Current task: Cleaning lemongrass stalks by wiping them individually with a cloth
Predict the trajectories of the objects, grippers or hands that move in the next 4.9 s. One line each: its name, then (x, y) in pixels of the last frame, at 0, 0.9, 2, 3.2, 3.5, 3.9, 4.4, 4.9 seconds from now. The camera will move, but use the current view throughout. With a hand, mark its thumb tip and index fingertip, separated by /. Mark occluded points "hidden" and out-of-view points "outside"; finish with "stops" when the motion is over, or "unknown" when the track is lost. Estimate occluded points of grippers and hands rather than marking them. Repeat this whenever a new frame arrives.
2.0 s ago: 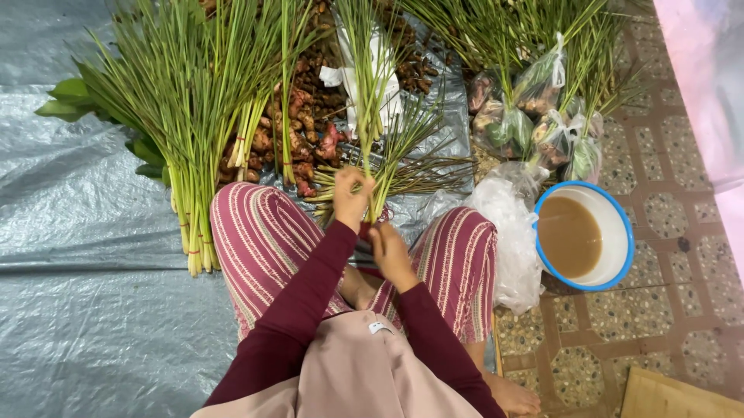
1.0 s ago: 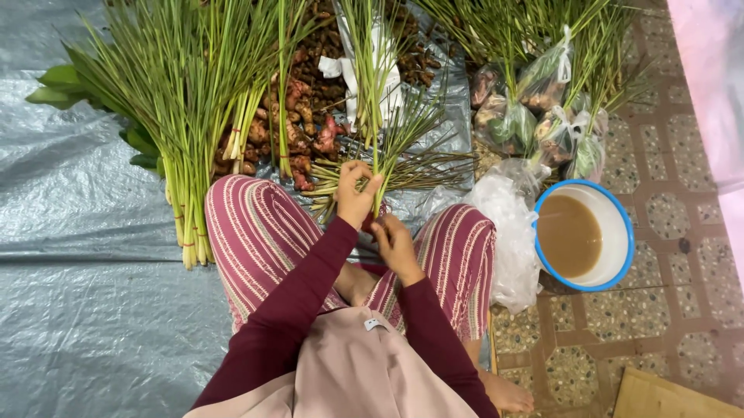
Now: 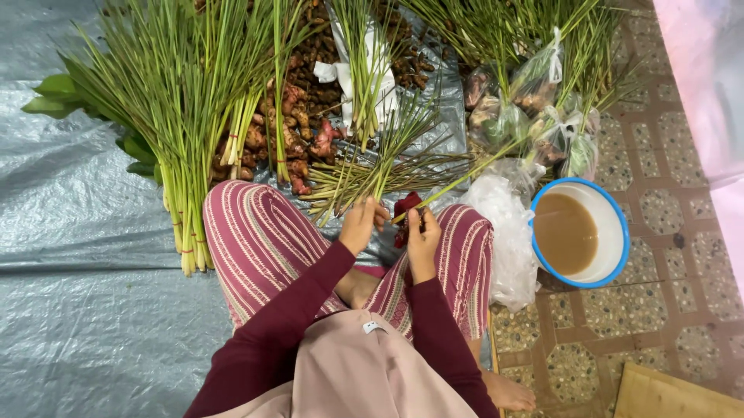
lemongrass stalk: (463, 178) (436, 147) (419, 146) (439, 159) (414, 142) (428, 156) (437, 165) (440, 161)
dark red cloth: (406, 214) (404, 190) (381, 198) (407, 188) (373, 192) (394, 193) (412, 190) (412, 189)
left hand: (369, 200)/(389, 218) (394, 216)/(385, 222) (377, 200)/(382, 214) (380, 215)/(380, 218) (370, 201)/(369, 205) (382, 216)/(382, 221) (388, 224)/(385, 234) (380, 224)/(383, 225)
right hand: (414, 211)/(411, 222) (418, 176)/(413, 183) (386, 186)/(384, 193) (416, 180)/(415, 182) (380, 194)/(374, 194) (406, 183)/(402, 181) (426, 181)/(422, 179) (419, 181)/(420, 181)

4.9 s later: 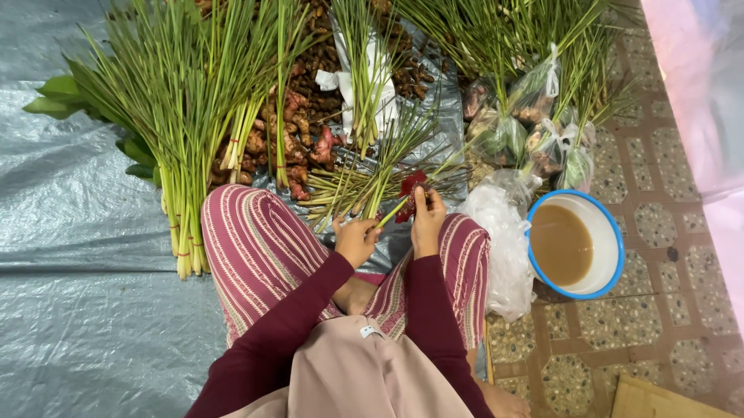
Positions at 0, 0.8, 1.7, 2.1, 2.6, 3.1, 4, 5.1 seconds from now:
lemongrass stalk: (439, 170) (448, 170) (403, 211) (362, 179) (415, 151) (422, 171) (423, 176) (427, 189)
dark red cloth: (410, 196) (417, 195) (441, 196) (460, 196) (397, 198) (398, 195) (402, 202) (412, 201)
left hand: (378, 230)/(381, 231) (382, 234)/(386, 237) (328, 259)/(330, 265) (302, 249)/(305, 260) (366, 218)/(369, 215) (376, 228)/(373, 219) (384, 233)/(380, 233) (371, 242)/(368, 242)
right hand: (418, 189)/(419, 189) (434, 192)/(433, 189) (455, 194)/(454, 192) (477, 195)/(472, 190) (413, 191)/(408, 191) (403, 192)/(406, 188) (412, 192)/(411, 196) (427, 192)/(424, 193)

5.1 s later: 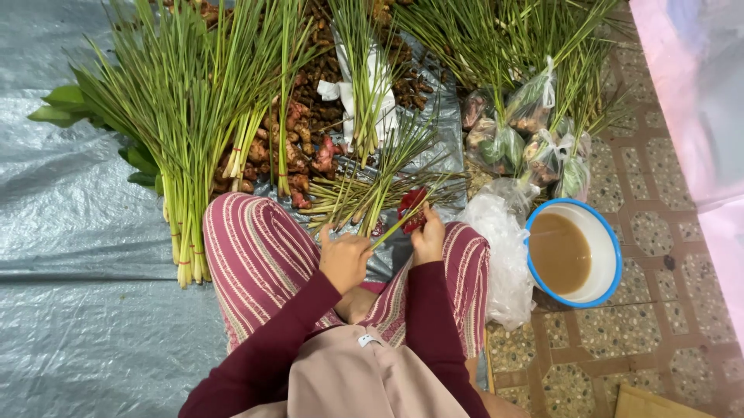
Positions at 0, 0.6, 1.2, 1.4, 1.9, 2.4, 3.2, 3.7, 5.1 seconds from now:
lemongrass stalk: (427, 197) (405, 221) (369, 173) (398, 172) (419, 176) (417, 196) (419, 218) (404, 239) (413, 168)
dark red cloth: (412, 209) (430, 205) (412, 197) (394, 206) (396, 203) (400, 209) (428, 208) (462, 202) (408, 191)
left hand: (371, 250)/(368, 250) (331, 269)/(327, 267) (321, 241)/(319, 234) (353, 234)/(348, 227) (367, 239)/(368, 233) (368, 256)/(375, 250) (361, 270)/(361, 268) (326, 287)/(326, 287) (356, 222)/(359, 219)
right hand: (426, 200)/(424, 202) (445, 199)/(444, 200) (439, 193)/(429, 194) (417, 200)/(410, 202) (411, 201)/(407, 192) (411, 200)/(410, 199) (445, 197)/(442, 202) (480, 198)/(475, 199) (427, 191)/(426, 183)

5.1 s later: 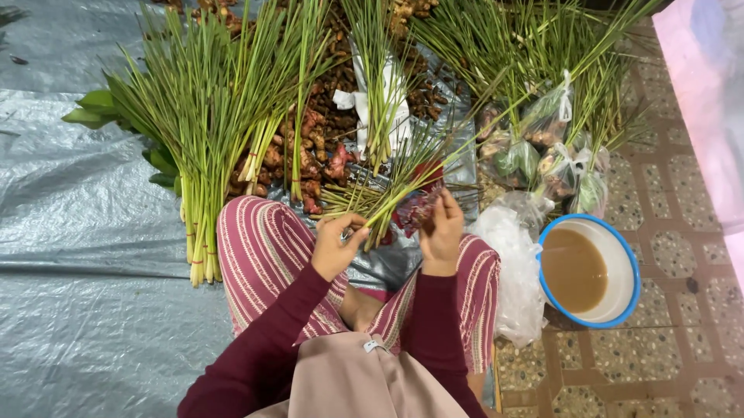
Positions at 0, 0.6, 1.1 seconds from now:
lemongrass stalk: (425, 178) (435, 186) (432, 207)
dark red cloth: (420, 201) (418, 206) (439, 204)
left hand: (367, 230)/(370, 226) (380, 244)/(380, 240) (367, 264)/(366, 265)
right hand: (439, 202)/(438, 193) (433, 195)/(433, 195) (455, 197)/(454, 197)

